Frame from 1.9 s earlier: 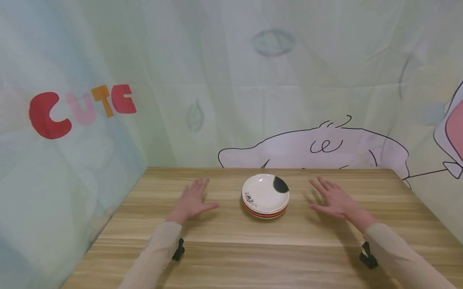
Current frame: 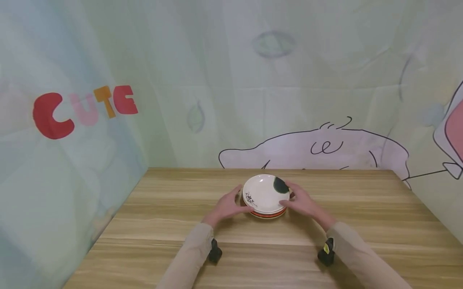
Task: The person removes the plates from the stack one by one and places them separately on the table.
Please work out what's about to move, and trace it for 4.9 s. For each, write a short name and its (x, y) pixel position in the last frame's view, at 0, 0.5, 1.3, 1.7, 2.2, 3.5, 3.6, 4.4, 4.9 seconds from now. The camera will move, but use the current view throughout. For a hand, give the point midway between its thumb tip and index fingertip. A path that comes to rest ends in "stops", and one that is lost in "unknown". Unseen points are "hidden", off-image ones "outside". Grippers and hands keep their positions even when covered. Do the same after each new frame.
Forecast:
white plate with dark green patch: (266, 193) (267, 193) (271, 193) (276, 192) (292, 189) (319, 196) stops
right hand: (272, 190) (274, 191) (279, 189) (285, 188) (301, 186) (329, 197) (328, 197) (325, 201) (325, 202)

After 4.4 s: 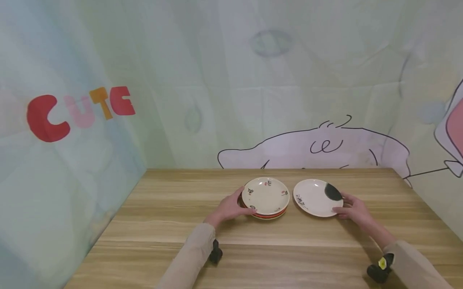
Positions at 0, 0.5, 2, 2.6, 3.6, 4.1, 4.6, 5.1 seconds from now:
cream plate with small flowers: (265, 195) (265, 195) (265, 195) (266, 196) (268, 195) (270, 195) (272, 195) (278, 195)
right hand: (325, 200) (325, 202) (288, 185) (273, 188) (277, 193) (279, 191) (282, 190) (288, 187)

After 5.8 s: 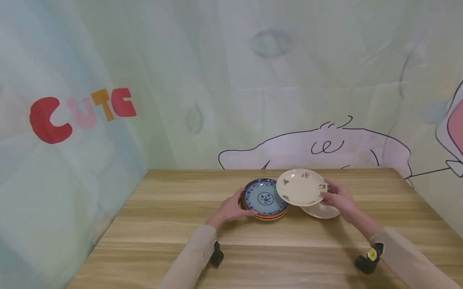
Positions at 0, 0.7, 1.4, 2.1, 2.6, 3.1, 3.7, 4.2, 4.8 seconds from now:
cream plate with small flowers: (302, 187) (336, 183) (360, 186) (368, 191) (371, 196) (372, 200) stops
right hand: (313, 185) (347, 187) (371, 194) (379, 199) (382, 205) (385, 209) (388, 209) (366, 192) (315, 186)

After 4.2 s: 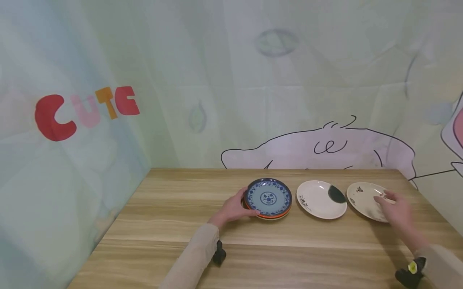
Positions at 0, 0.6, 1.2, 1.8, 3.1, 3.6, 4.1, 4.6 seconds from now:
blue patterned plate: (268, 197) (268, 197) (268, 197) (268, 197) (270, 198) (271, 198) (274, 198) (279, 196)
right hand: (370, 193) (318, 187) (287, 192) (280, 194) (279, 197) (281, 195) (284, 194) (290, 193)

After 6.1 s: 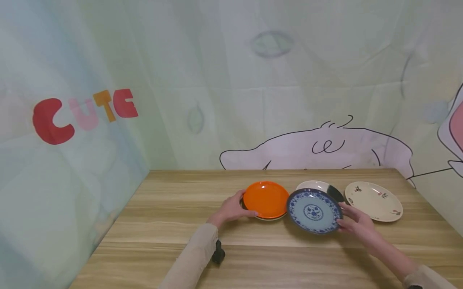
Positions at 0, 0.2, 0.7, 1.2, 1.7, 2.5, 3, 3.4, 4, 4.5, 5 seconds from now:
blue patterned plate: (315, 212) (318, 216) (328, 230) (333, 241) (335, 251) stops
right hand: (328, 211) (332, 215) (342, 227) (344, 234) (346, 240) (345, 238) (347, 239) (346, 233) (331, 213) (297, 199) (280, 200)

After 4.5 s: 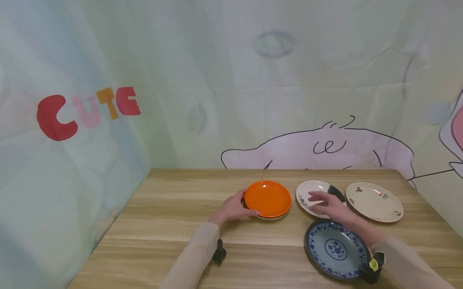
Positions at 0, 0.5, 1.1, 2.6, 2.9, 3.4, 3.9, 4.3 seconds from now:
left hand: (245, 199) (245, 199) (245, 199) (241, 196) (240, 195) (238, 195) (237, 194) (234, 192)
right hand: (298, 198) (281, 199) (276, 201) stops

